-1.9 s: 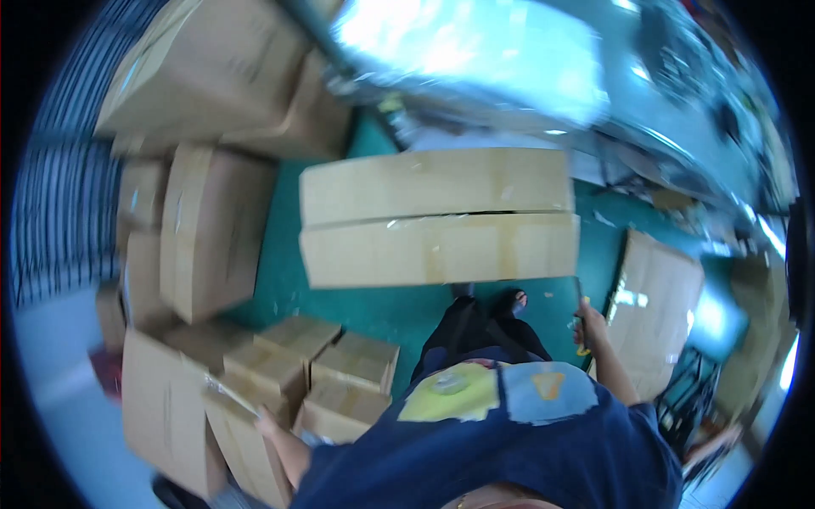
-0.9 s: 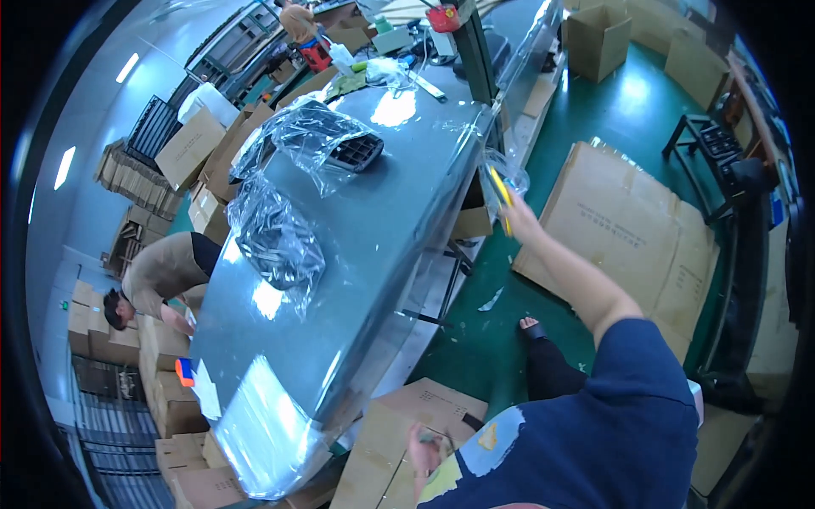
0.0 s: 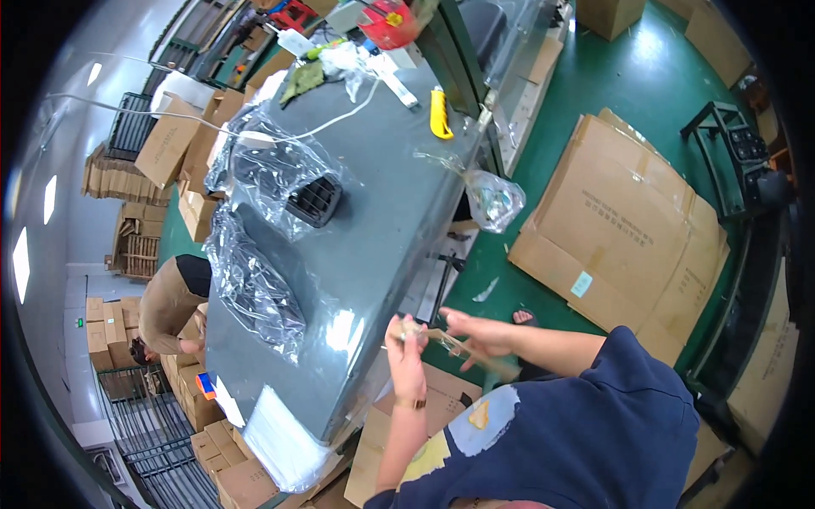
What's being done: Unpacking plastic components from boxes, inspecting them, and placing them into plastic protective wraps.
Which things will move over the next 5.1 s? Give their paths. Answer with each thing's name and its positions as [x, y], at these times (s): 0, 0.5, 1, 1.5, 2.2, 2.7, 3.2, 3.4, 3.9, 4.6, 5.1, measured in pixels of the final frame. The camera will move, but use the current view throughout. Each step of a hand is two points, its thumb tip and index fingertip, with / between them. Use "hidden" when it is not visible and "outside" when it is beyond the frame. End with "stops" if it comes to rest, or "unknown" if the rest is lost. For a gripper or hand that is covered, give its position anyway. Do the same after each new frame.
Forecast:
long cardboard box: [395, 426] [395, 426] [395, 426] [395, 426] [395, 426] [395, 426] [412, 457] [406, 468] [399, 463] [403, 476] [417, 482]
yellow utility knife: [439, 113] [439, 113] [439, 113] [439, 113] [433, 124] [434, 139] [434, 139] [434, 139] [434, 139] hidden hidden
strip of brown packing tape: [439, 338] [462, 314] [502, 215] [500, 196] hidden hidden hidden hidden hidden hidden hidden
left hand: [411, 334]/[398, 318] [463, 314]/[479, 308] [443, 350]/[454, 345] [457, 450]/[461, 450] [478, 447]/[483, 446] [485, 449]/[486, 448] [404, 453]/[405, 454] [431, 494]/[436, 499] [401, 472]/[393, 473] [466, 500]/[460, 505] [503, 503]/[495, 507]
right hand: [447, 314]/[442, 307] [465, 308]/[455, 297] [502, 206]/[504, 209] [504, 209]/[507, 207] [448, 139]/[448, 122] [460, 239]/[451, 230] [441, 415]/[436, 412] [406, 442]/[382, 439] [383, 443]/[369, 449] [366, 455]/[364, 454] [356, 429]/[352, 426]

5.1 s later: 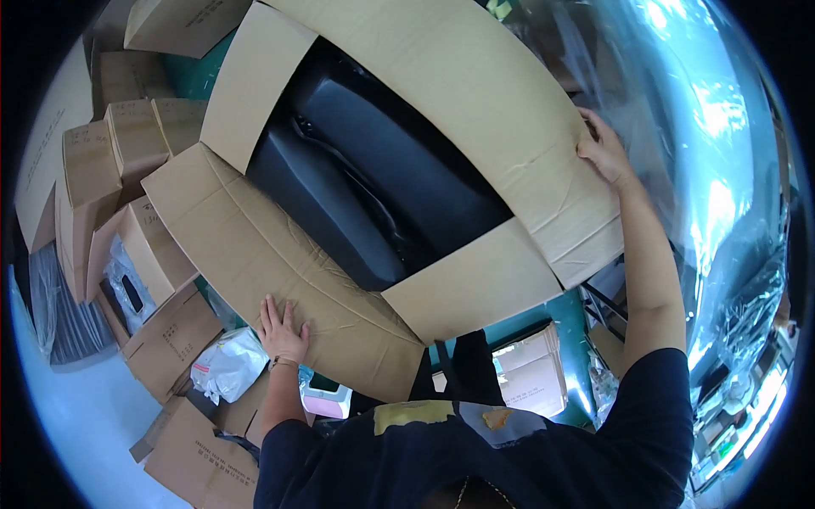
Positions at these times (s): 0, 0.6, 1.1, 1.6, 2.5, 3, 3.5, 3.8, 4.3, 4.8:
long cardboard box: [376, 178] [389, 155] [436, 188] [417, 181] [378, 134] [423, 137] stops
black plastic seat with ribbed underside: [407, 159] [407, 159] [407, 159] [407, 159] [433, 116] [475, 163] outside [690, 456] [681, 386] [712, 308]
left hand: [305, 326]/[287, 305] [372, 273]/[365, 259] [328, 281]/[303, 261] [319, 274]/[324, 278] [357, 250]/[377, 260] [403, 218]/[426, 237] [584, 302]/[593, 332] [633, 316]/[659, 295] [714, 243]/[707, 249] [682, 189]/[676, 171]
right hand: [577, 149]/[567, 119] [506, 187]/[507, 179] [565, 334]/[570, 327] [533, 289]/[566, 270] [424, 93]/[455, 69] [501, 252]/[564, 189] unknown

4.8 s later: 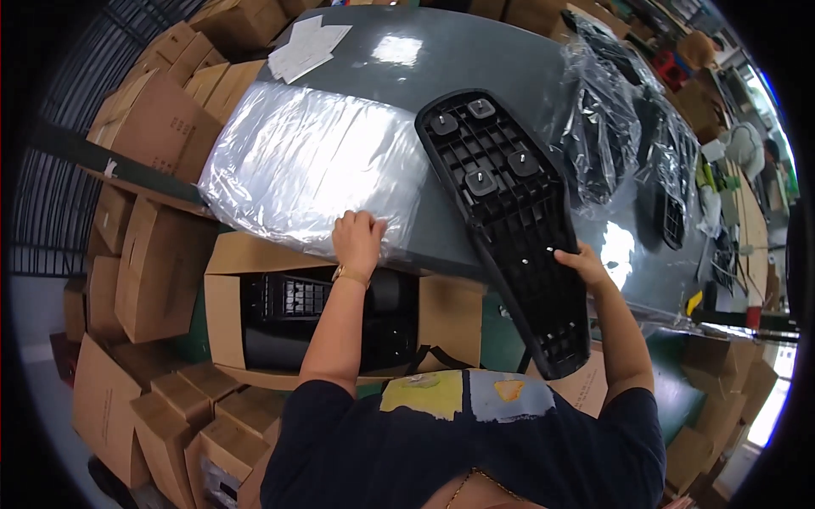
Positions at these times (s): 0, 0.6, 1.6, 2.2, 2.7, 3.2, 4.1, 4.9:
long cardboard box: [337, 318] [337, 318] [327, 320] [321, 314] stops
black plastic seat with ribbed underside: [509, 223] [505, 227] [504, 212] [504, 212] [504, 212] [504, 212] [504, 212] [489, 203]
clear plastic bag: [316, 165] [312, 174] [317, 188] [301, 174] [310, 178] [242, 36] [434, 59] [494, 189]
left hand: [383, 225]/[368, 225] [377, 231]/[366, 234] [325, 257]/[321, 251] [357, 229]/[368, 233] [317, 261]/[307, 268] [209, 128]/[218, 109] [434, 96]/[430, 79] [463, 333]/[484, 328]
right hand: [557, 254]/[551, 244] [562, 249]/[553, 237] [413, 347]/[434, 327] [382, 249]/[394, 211] [391, 155]/[401, 156] outside [513, 72]/[519, 88] [499, 333]/[506, 311]

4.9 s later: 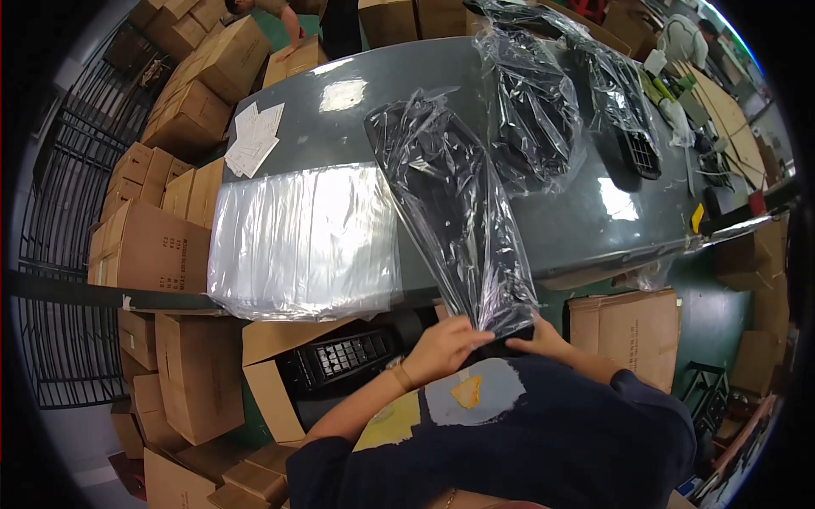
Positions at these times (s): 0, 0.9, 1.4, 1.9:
black plastic seat with ribbed underside: [456, 223] [531, 50] [508, 71] [405, 173]
clear plastic bag: [452, 210] [538, 43] [506, 75] [413, 180]
left hand: [475, 345]/[491, 334] [407, 346]/[408, 337] [400, 361]/[397, 354] [396, 397]/[394, 407]
right hand: [515, 330]/[516, 307] [529, 110]/[498, 88] [544, 124]/[520, 106] [403, 346]/[406, 344]

